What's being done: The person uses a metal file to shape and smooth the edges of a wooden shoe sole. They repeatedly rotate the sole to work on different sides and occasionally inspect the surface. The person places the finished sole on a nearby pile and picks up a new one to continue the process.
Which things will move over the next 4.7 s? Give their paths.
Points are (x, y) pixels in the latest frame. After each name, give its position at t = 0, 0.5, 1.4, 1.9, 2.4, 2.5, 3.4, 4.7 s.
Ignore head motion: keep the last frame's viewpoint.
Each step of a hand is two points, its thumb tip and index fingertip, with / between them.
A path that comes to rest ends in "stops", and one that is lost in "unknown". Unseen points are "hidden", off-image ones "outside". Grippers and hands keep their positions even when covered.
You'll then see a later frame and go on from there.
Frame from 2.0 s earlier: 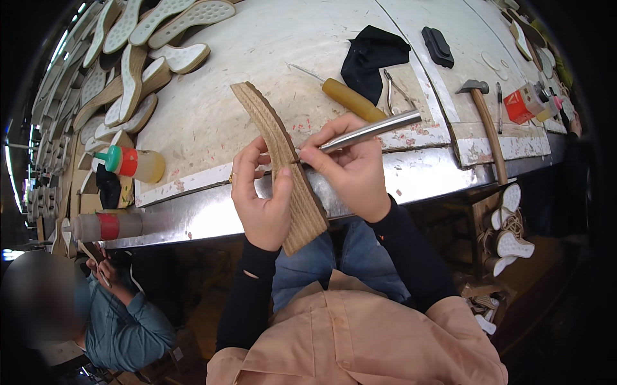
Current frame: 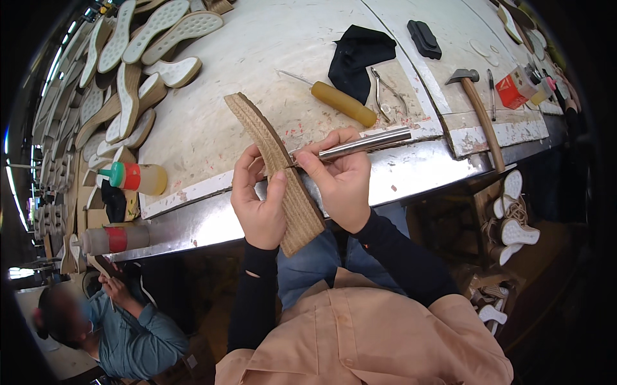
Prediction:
silver metal file tool: (357, 146) (347, 132) (349, 132) (352, 132) (356, 156) (353, 160) (352, 137) (354, 177)
right hand: (301, 156)/(320, 142) (301, 151)/(316, 138) (303, 147)/(318, 137) (307, 147)/(322, 137) (300, 165)/(316, 151) (300, 165)/(313, 154) (301, 156)/(321, 140) (302, 175)/(321, 167)

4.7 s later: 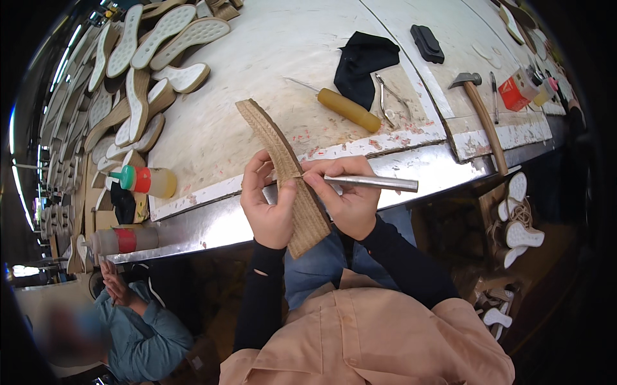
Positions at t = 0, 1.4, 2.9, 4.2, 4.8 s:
silver metal file tool: (359, 181) (361, 173) (359, 178) (365, 161) (365, 163)
left hand: (290, 181)/(269, 151) (289, 178)/(271, 150) (288, 177)/(269, 149) (297, 171)/(270, 146) (282, 186)/(266, 165)
right hand: (309, 179)/(327, 171) (311, 171)/(330, 164) (312, 174)/(333, 165) (334, 158)/(342, 152) (328, 160)/(339, 156)

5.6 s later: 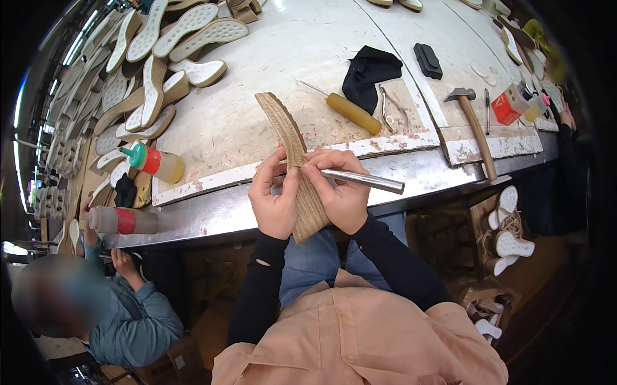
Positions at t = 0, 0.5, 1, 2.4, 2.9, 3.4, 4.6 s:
jute-textured wedge shoe sole: (299, 168) (299, 166) (313, 204) (318, 197) (318, 202) (326, 193) (310, 200)
silver metal file tool: (355, 178) (354, 168) (359, 165) (368, 177) (371, 210) (444, 155) (435, 161)
left hand: (294, 170)/(285, 150) (295, 170)/(289, 151) (308, 199)/(316, 183) (313, 197)/(313, 188) (314, 196)/(309, 192) (311, 196)/(309, 189) (218, 159)/(234, 157)
right hand: (307, 171)/(320, 165) (305, 167)/(317, 163) (317, 186)/(327, 177) (322, 193)/(335, 187) (327, 200)/(333, 201) (410, 143)/(422, 146) (404, 150)/(415, 155)

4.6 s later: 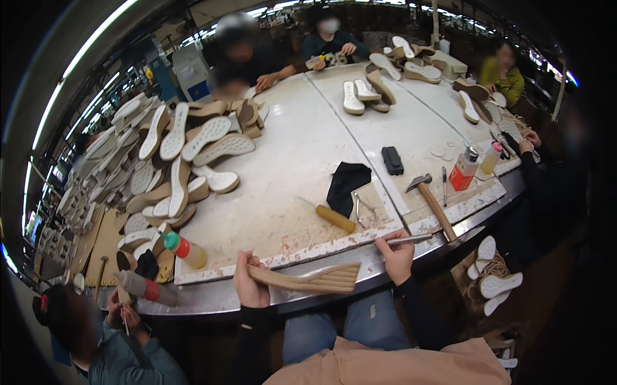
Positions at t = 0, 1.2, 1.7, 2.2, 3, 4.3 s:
jute-textured wedge shoe sole: (307, 282) (294, 285) (292, 284) stops
silver metal file tool: (403, 241) (403, 236) (405, 239) (398, 240) (353, 262) (351, 264)
left hand: (238, 252)/(249, 252) (225, 272)/(236, 278) (275, 286)/(234, 275) (285, 284)/(270, 263) (305, 269)/(301, 267) (305, 269)/(304, 267)
right hand: (377, 238)/(387, 240) (378, 235)/(386, 233) (380, 240)/(387, 237) (365, 244)/(372, 240) (325, 267)/(337, 260) (323, 269)/(335, 263)

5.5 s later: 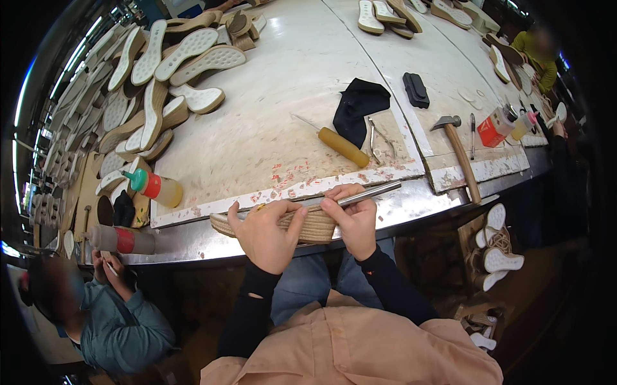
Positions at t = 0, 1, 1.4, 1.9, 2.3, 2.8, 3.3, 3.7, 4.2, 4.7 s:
jute-textured wedge shoe sole: (287, 222) (276, 227) (272, 228) stops
silver metal file tool: (358, 197) (358, 196) (342, 189) (339, 189) (329, 190) (319, 217) (324, 223) (319, 227) (293, 178) (309, 196)
left hand: (305, 207)/(296, 210) (276, 236)/(219, 208) (286, 226)/(237, 211) (285, 226)/(239, 212) (272, 232)/(236, 209) (266, 234)/(239, 214) stops
right hand: (328, 201)/(339, 198) (316, 209)/(324, 196) (304, 210)/(320, 193) (302, 207)/(319, 192) (288, 212)/(298, 200) (278, 230)/(293, 219) (276, 232)/(287, 227) (276, 235)/(287, 227) (266, 215)/(278, 196) (270, 219)/(284, 204)

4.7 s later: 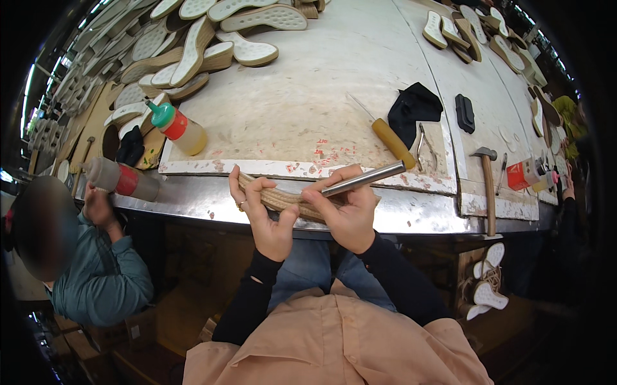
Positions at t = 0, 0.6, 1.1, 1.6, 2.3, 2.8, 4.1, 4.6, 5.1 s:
jute-textured wedge shoe sole: (302, 204) (302, 204) (304, 204) (300, 203) (300, 204) (299, 206) (308, 199) (316, 199) (535, 312)
silver metal file tool: (354, 182) (356, 180) (362, 174) (352, 185) (350, 190) (353, 185) (429, 219) (377, 248) (511, 356)
left hand: (293, 206)/(271, 184) (298, 208)/(272, 183) (293, 201)/(270, 179) (293, 206)/(272, 180) (288, 207)/(271, 182) (288, 207)/(272, 183) (234, 186)/(227, 168) (209, 167)/(197, 158) (279, 95)/(265, 79)
right hand: (306, 194)/(325, 183) (307, 193)/(325, 181) (317, 185)/(336, 173) (306, 197)/(324, 186) (301, 201)/(319, 186) (301, 193)/(321, 182) (404, 195)/(406, 187) (351, 238)/(380, 211) (510, 327)/(540, 328)

